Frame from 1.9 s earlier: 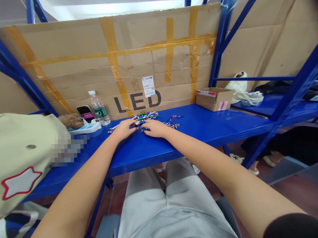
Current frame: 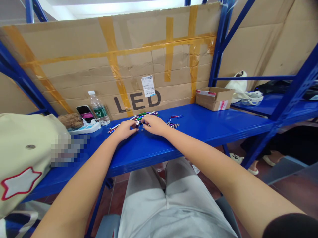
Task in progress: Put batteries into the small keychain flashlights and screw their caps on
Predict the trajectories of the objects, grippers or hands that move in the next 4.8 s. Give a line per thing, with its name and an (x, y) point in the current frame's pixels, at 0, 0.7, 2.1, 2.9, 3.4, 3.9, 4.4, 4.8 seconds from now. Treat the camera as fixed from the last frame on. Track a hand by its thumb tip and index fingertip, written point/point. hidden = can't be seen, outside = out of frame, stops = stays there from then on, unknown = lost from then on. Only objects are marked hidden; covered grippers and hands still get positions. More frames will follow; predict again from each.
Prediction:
purple keychain flashlight: (135, 126) (135, 127) (135, 127) (131, 124) (135, 125) (145, 126) (148, 121) (146, 124)
left hand: (139, 129)/(138, 128) (139, 129)/(139, 127) (139, 130)/(139, 129) (136, 125)/(136, 124) (140, 127)/(140, 127) (148, 128)/(150, 129) (148, 124)/(147, 125) (149, 125)/(151, 126)
right hand: (145, 126)/(141, 123) (146, 130)/(145, 130) (152, 122)/(150, 121) (165, 120)/(167, 122) (159, 119)/(161, 121) (148, 121)/(152, 126) (150, 119)/(153, 124) (148, 117)/(152, 125)

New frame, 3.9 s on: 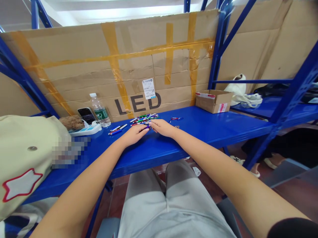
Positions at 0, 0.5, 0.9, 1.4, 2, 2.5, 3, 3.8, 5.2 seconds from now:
left hand: (149, 130)/(151, 131) (148, 126)/(147, 127) (150, 127)/(151, 128) (150, 127)/(151, 127) (149, 130)/(150, 129) (149, 127)/(150, 126) (146, 125)/(147, 123) (141, 125)/(142, 123) (140, 124)/(143, 119)
right hand: (149, 123)/(153, 129) (150, 121)/(154, 126) (149, 120)/(153, 127) (151, 115)/(155, 126) (149, 124)/(152, 129) (150, 122)/(152, 127) (152, 113)/(155, 118) (171, 113)/(175, 115) (164, 123)/(168, 124)

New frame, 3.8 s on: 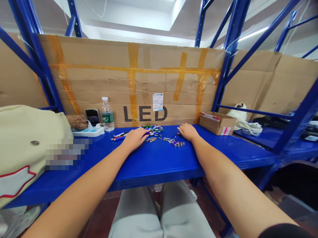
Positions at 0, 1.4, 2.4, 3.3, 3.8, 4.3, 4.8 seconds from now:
purple carabiner clip: hidden hidden hidden (157, 152) (158, 147) (159, 142) (160, 140)
left hand: (148, 135)/(149, 133) (148, 134)/(150, 129) (152, 130)/(150, 133) (157, 142)/(156, 148) unknown
right hand: (178, 128)/(180, 130) (171, 136)/(173, 138) (154, 129)/(153, 128) (155, 153)/(159, 150) (156, 154)/(160, 153) (157, 141)/(160, 144) (159, 139)/(161, 142)

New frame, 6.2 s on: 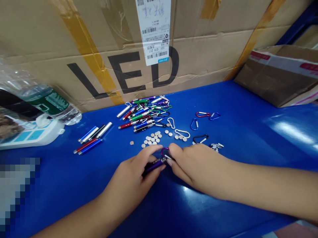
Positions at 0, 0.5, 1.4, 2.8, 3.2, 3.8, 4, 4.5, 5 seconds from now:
purple keychain flashlight: (155, 166) (154, 166) (153, 166) hidden (189, 104) stops
purple carabiner clip: (166, 154) (166, 155) (167, 158) (180, 108) stops
blue keychain flashlight: (91, 146) (91, 146) (91, 146) (91, 146) (98, 142) (110, 136) (125, 144) (141, 155) (147, 161)
left hand: (160, 164)/(164, 148) (159, 165)/(165, 148) (159, 166)/(169, 151) (91, 138)/(90, 141) unknown
right hand: (169, 158)/(176, 158) (170, 158)/(177, 159) (168, 164)/(174, 164) (182, 117)/(180, 119) (178, 125)/(175, 123) (173, 138)/(168, 136) (171, 141)/(170, 137) (174, 143)/(173, 140) (174, 147)/(172, 146)

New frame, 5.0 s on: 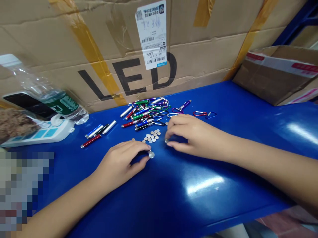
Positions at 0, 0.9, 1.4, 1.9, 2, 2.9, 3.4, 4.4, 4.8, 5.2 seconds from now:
blue keychain flashlight: (145, 155) (150, 160) (147, 159) (149, 160) (148, 160) (149, 159) (149, 160) stops
silver button battery: (166, 141) (156, 161) (155, 159) (156, 160) hidden hidden hidden hidden hidden hidden
silver button battery: hidden hidden (181, 133) (163, 150) (156, 160) (156, 159) (156, 160) (156, 162) (156, 162) hidden
silver button battery: hidden hidden hidden hidden hidden hidden hidden (168, 137) (168, 137) (156, 162)
left hand: (146, 155)/(151, 151) (149, 161)/(155, 156) (149, 160)/(153, 155) (149, 160)/(154, 156) (150, 160)/(154, 157) (150, 161)/(154, 156) (150, 161)/(154, 157) stops
right hand: (169, 143)/(168, 142) (161, 161)/(156, 156) (183, 130)/(185, 131) (167, 150)/(164, 149) (163, 160)/(159, 158) (164, 140)/(158, 136) (163, 140)/(157, 133) (170, 136)/(167, 137) (168, 137)/(168, 139) (157, 159)/(158, 162)

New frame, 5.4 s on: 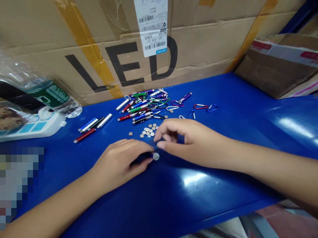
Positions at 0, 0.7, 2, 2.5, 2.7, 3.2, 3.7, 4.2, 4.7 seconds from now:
silver button battery: (160, 137) (159, 144) (154, 154) (153, 154) (153, 154) (154, 153) hidden hidden hidden
silver flashlight end cap: hidden hidden hidden hidden (212, 134) (190, 129) (159, 154) (160, 149) (160, 152)
right hand: (160, 141)/(156, 141) (160, 145)/(157, 142) (177, 114)/(174, 113) (202, 123)/(204, 125) (213, 130)/(215, 136) (197, 130)/(198, 135) (167, 154)/(165, 157) (164, 148)/(167, 149) (167, 150)/(170, 156)

